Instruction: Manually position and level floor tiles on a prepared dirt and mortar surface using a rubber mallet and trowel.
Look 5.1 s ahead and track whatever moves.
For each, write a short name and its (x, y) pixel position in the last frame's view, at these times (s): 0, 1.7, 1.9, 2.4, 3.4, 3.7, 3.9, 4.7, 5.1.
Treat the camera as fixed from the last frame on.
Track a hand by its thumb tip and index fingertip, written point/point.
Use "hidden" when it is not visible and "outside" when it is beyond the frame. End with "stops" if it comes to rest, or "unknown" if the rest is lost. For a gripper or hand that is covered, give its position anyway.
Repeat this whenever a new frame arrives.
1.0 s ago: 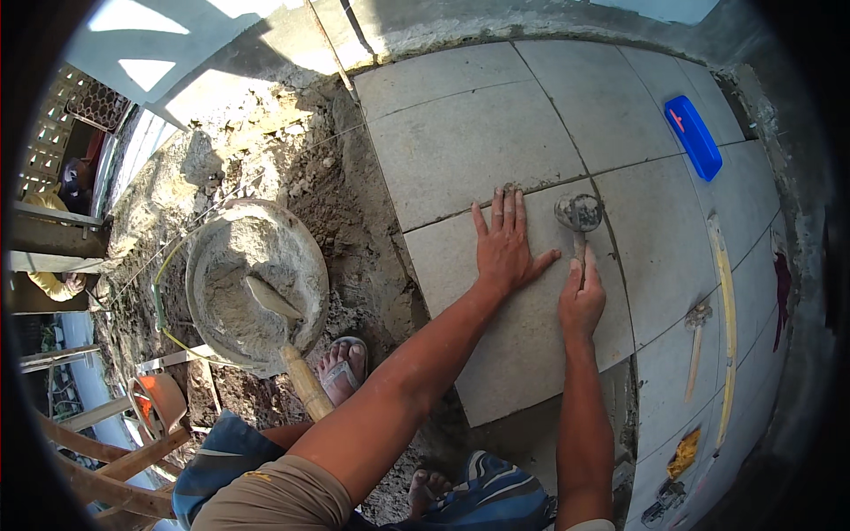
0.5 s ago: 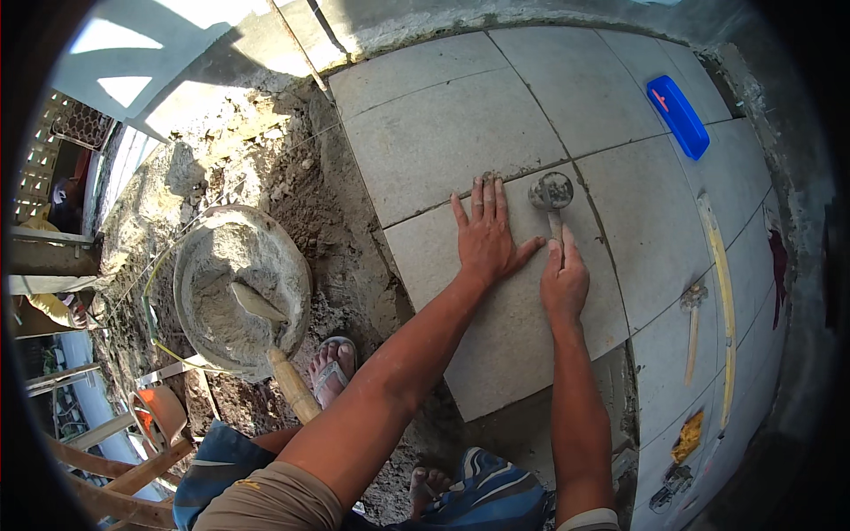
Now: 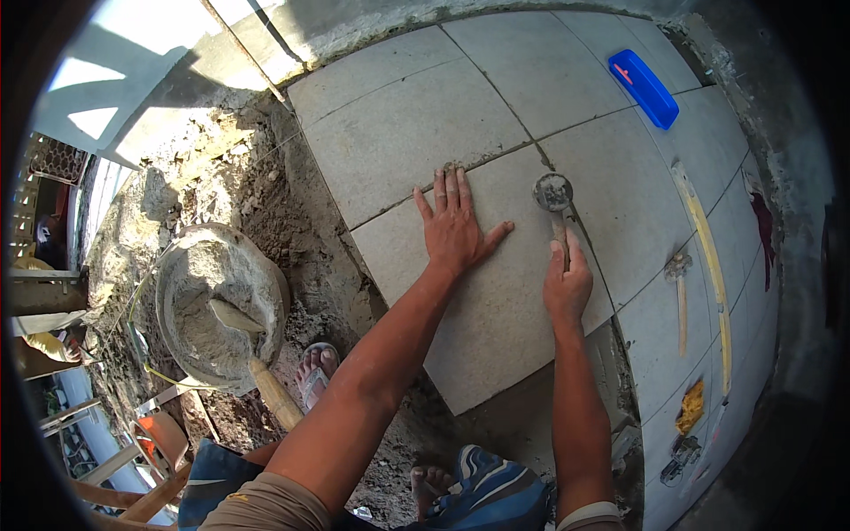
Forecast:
black rubber mallet with wooden handle: (556, 212) (643, 239) stops

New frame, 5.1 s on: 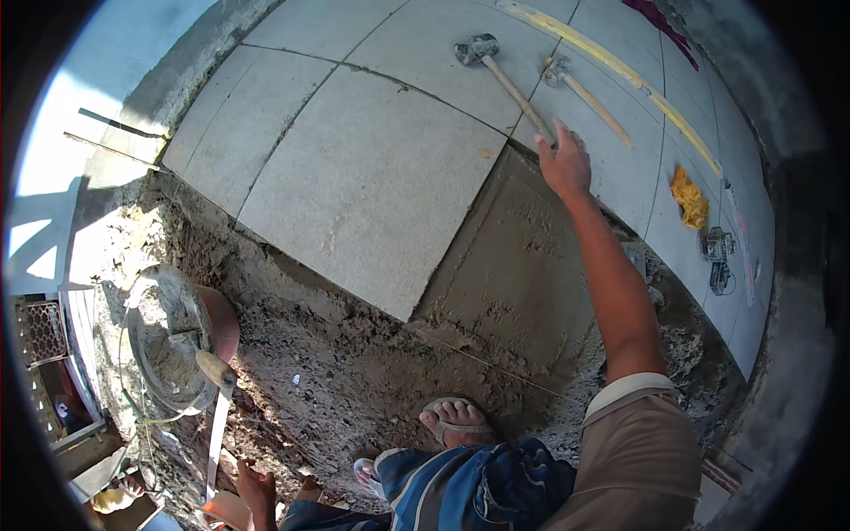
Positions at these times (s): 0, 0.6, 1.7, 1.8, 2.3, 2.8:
black rubber mallet with wooden handle: (494, 69) (497, 64) (423, 247) (431, 235) (498, 139) (456, 251)
left hand: (289, 480)/(250, 459) (337, 461)/(319, 417) (401, 277)/(384, 201) stops
right hand: (540, 139)/(557, 121) (540, 108)/(545, 102) (480, 291)/(487, 264) (481, 284)/(489, 259) (531, 193)/(544, 178) (513, 296)/(519, 271)

